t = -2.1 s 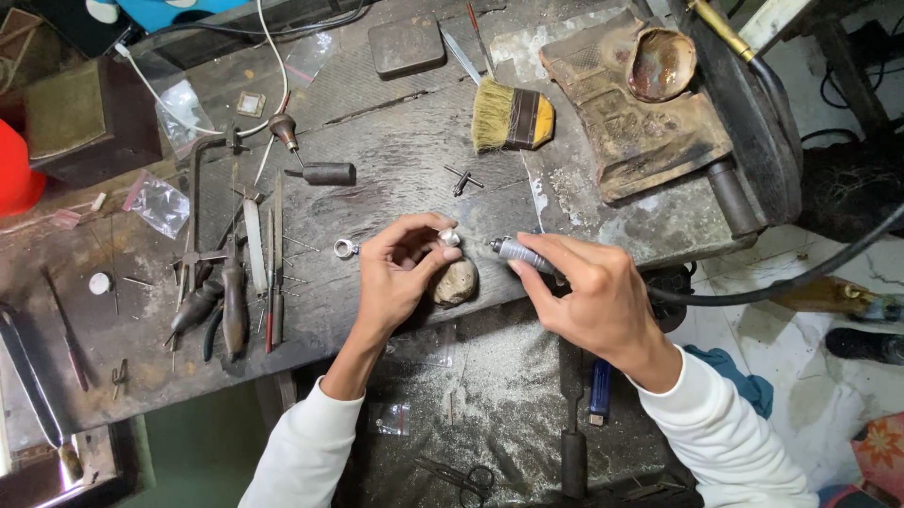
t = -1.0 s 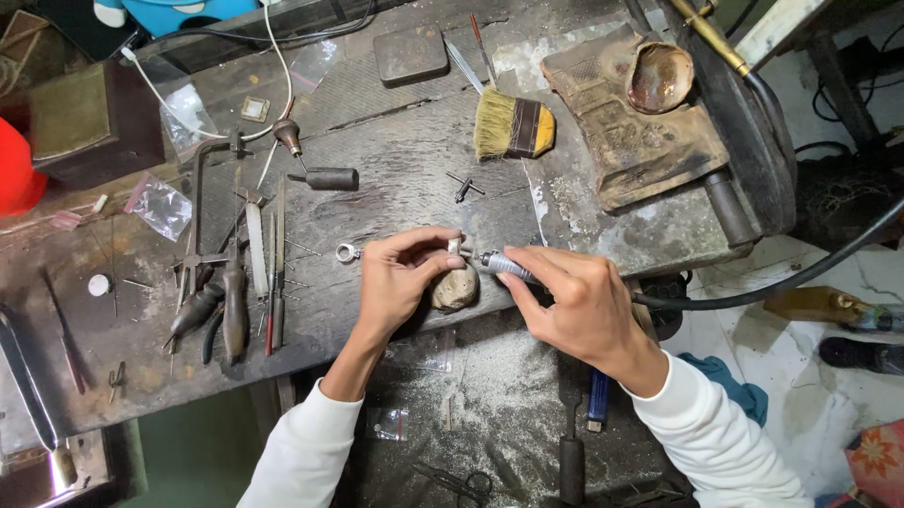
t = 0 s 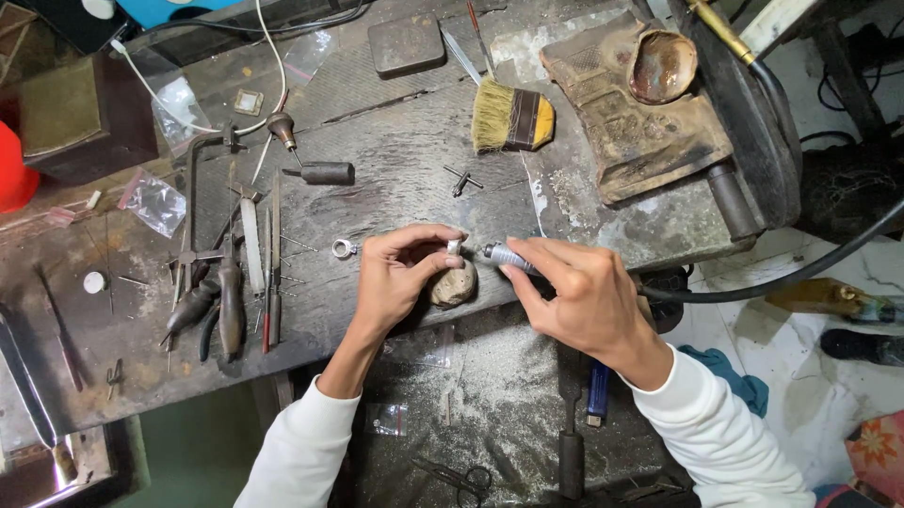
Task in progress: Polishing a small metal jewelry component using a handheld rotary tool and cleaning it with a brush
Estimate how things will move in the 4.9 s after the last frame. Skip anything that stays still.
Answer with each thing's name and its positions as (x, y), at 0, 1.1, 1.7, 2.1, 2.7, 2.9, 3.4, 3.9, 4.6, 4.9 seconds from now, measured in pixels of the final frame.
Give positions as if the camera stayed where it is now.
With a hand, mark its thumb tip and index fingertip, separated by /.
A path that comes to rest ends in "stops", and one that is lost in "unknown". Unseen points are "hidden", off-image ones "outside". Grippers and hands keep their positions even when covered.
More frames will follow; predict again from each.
small silver ring: (453, 247) (455, 247) (454, 244) (414, 240) (426, 249) (436, 245) (427, 241) (422, 243) (411, 235) (414, 235)
silver rotary tool handpiece with black flexible shaft: (516, 260) (515, 263) (521, 264) (502, 239) stops
left hand: (465, 258)/(458, 233) (462, 257)/(456, 231) (460, 255)/(455, 229) (425, 243)/(413, 246) (434, 260)/(425, 255) (446, 258)/(438, 248) (432, 253)/(428, 249) (431, 253)/(422, 249) (413, 239)/(411, 240) (423, 241)/(414, 242)
right hand: (508, 267)/(504, 248) (511, 269)/(503, 252) (510, 267)/(505, 249) (492, 246)/(497, 227) outside outside outside outside (512, 254)/(511, 222) (505, 253)/(502, 226)

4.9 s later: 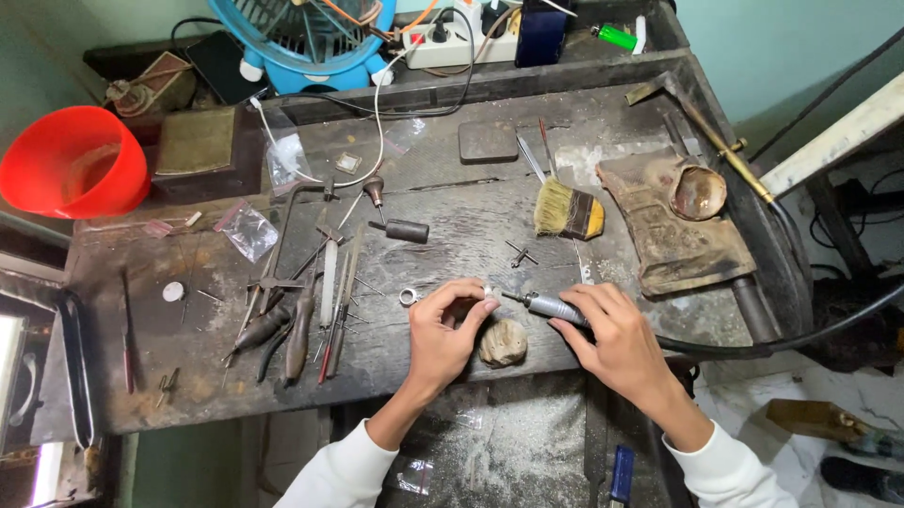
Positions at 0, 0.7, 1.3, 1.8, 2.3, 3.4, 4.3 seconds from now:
left hand: (496, 298)/(487, 298) (495, 301)/(473, 282) (498, 299)/(476, 281) (495, 300)/(471, 279) (497, 296)/(474, 278) (496, 296)/(474, 279) (487, 294)/(483, 289)
right hand: (555, 322)/(556, 298) outside outside (591, 15)/outside (535, 56)/(577, 6) (547, 16)/(569, 45) (599, 140)/(598, 119)

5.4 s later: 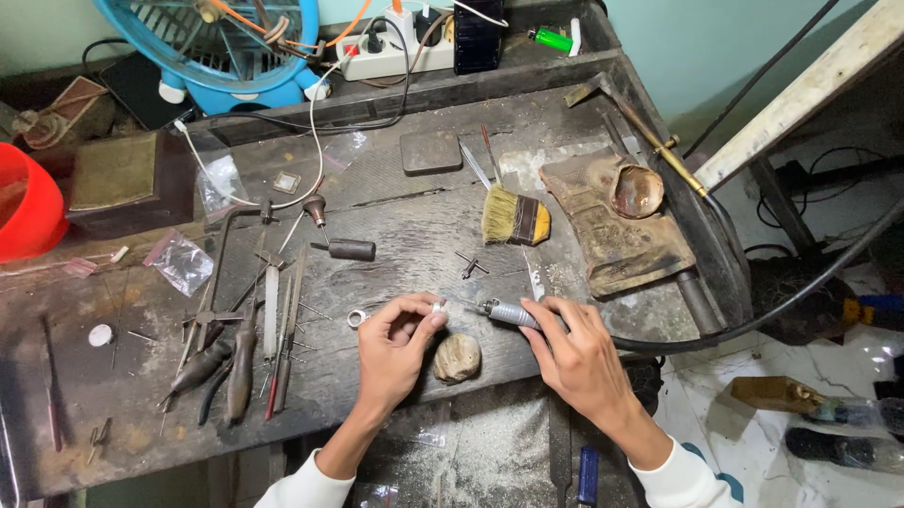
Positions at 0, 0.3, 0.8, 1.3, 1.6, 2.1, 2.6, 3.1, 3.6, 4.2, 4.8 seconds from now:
silver rotary tool handpiece with black flexible shaft: (517, 316) (505, 309) (511, 310) (511, 310) (511, 310) (511, 310) (507, 310) (508, 313) (522, 334) stops
left hand: (442, 316)/(435, 319) (441, 312)/(423, 303) (445, 315)/(426, 303) (446, 312)/(428, 303) (443, 311)/(424, 302) (439, 315)/(438, 299) (442, 324)/(413, 296) (441, 323)/(416, 303) (439, 323)/(412, 297) (431, 315)/(411, 295) (429, 309)/(435, 313)
right hand: (525, 329)/(525, 300) (514, 313)/(515, 286) (482, 56)/outside (477, 60)/(500, 17) (486, 58)/(511, 10) (538, 120)/(544, 94) (507, 321)/(510, 301) (509, 326)/(510, 304) (517, 347)/(519, 319) (514, 343)/(514, 312) (513, 345)/(511, 309)

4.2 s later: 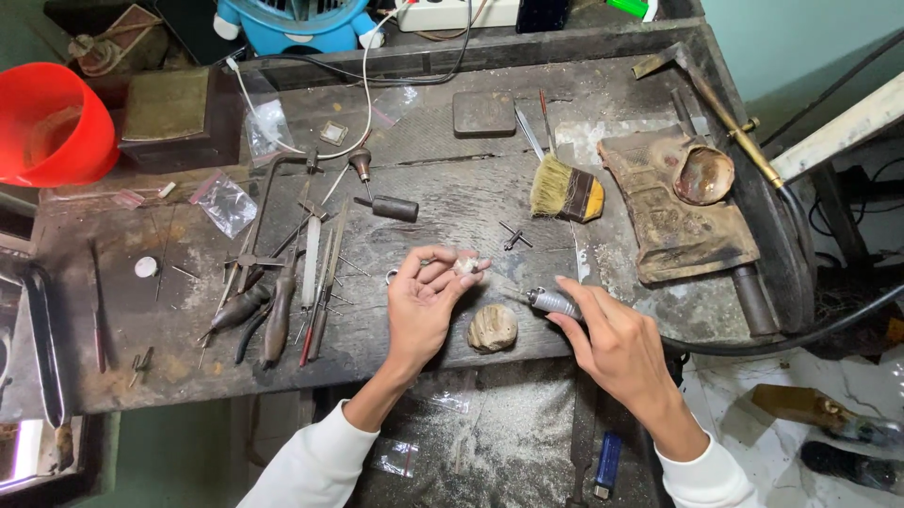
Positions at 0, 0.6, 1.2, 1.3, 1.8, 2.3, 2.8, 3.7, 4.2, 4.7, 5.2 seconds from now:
small silver ring: (468, 265) (472, 270) (486, 285) (494, 286) (497, 293) stops
left hand: (473, 277)/(454, 255) (471, 271)/(475, 276) (497, 300)/(486, 277) (498, 302)/(495, 278) (494, 300)/(506, 282) (491, 299)/(499, 285) stops
right hand: (555, 314)/(559, 283) (554, 317)/(556, 279) (559, 316)/(557, 292) (561, 315)/(559, 291) (562, 316)/(559, 293) (552, 322)/(547, 303) (547, 318)/(542, 299) (549, 316)/(544, 298) stops

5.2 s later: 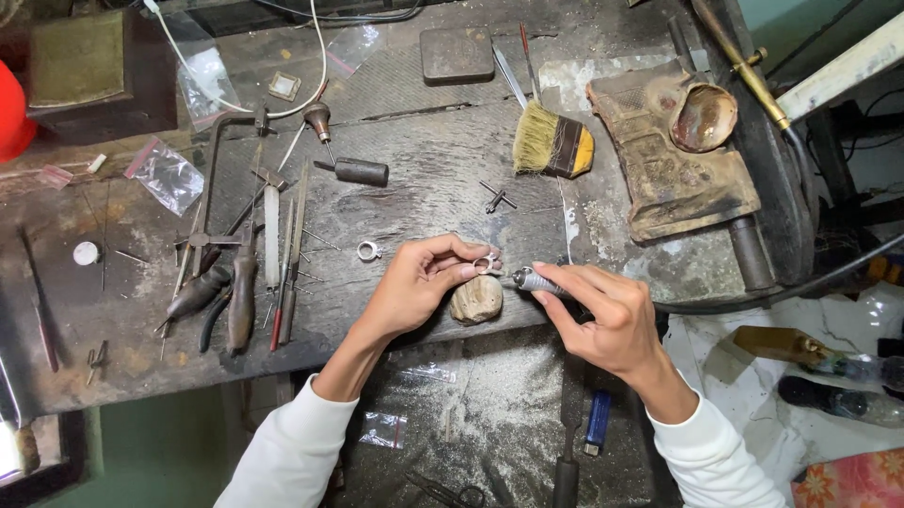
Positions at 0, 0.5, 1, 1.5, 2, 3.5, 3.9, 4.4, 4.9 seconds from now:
left hand: (476, 271)/(481, 258) (475, 271)/(480, 258) (475, 270)/(480, 259) (476, 271)/(479, 260) (477, 272)/(480, 260) (476, 267)/(489, 254) (477, 267)/(492, 250) stops

